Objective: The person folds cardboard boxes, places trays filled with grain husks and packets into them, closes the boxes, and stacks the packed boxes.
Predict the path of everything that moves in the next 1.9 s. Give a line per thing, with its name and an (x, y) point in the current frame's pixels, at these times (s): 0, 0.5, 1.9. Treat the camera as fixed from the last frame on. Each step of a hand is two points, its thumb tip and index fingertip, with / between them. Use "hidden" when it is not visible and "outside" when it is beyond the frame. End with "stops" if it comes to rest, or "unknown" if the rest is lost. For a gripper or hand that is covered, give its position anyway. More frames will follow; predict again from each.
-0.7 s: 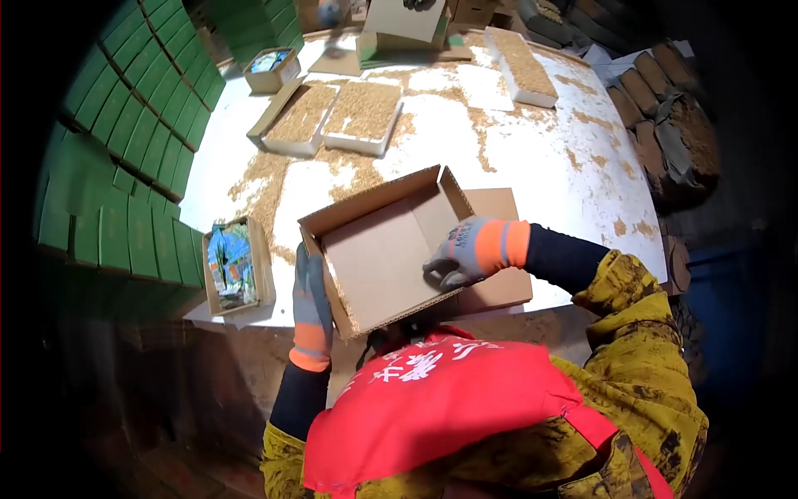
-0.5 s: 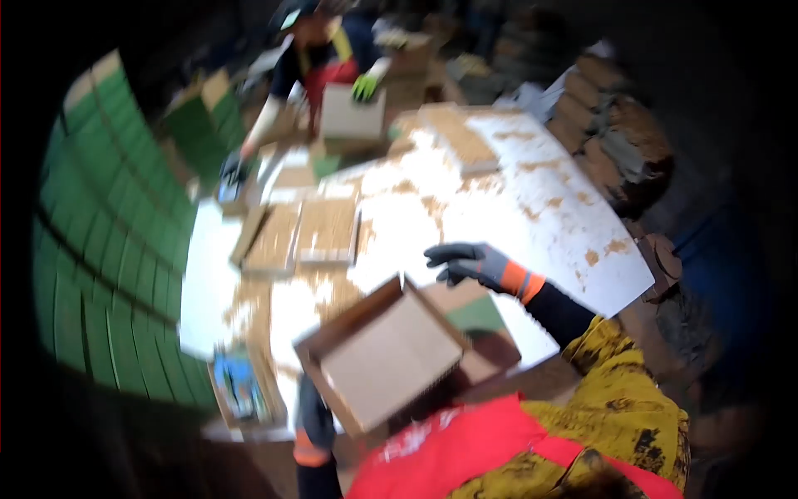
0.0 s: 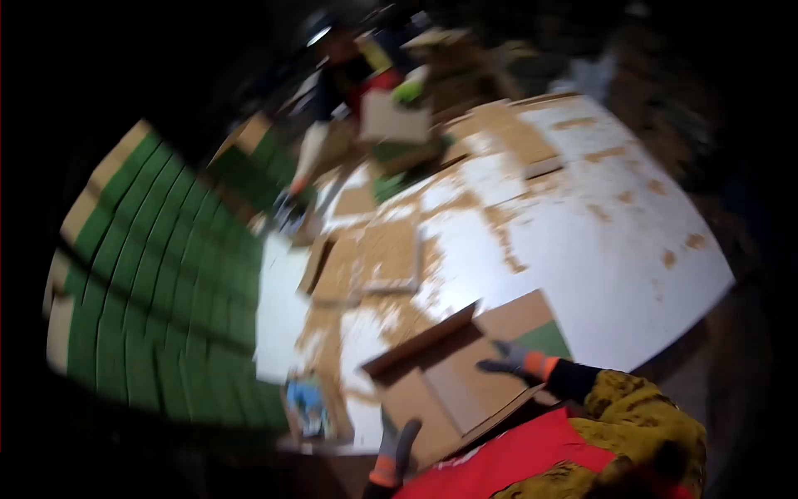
green and brown cardboard box: (451, 384) (398, 362) (64, 360)
left hand: (417, 424)/(407, 404) (288, 427)/(287, 407) unknown
right hand: (484, 366)/(483, 351) (473, 336)/(450, 343) unknown

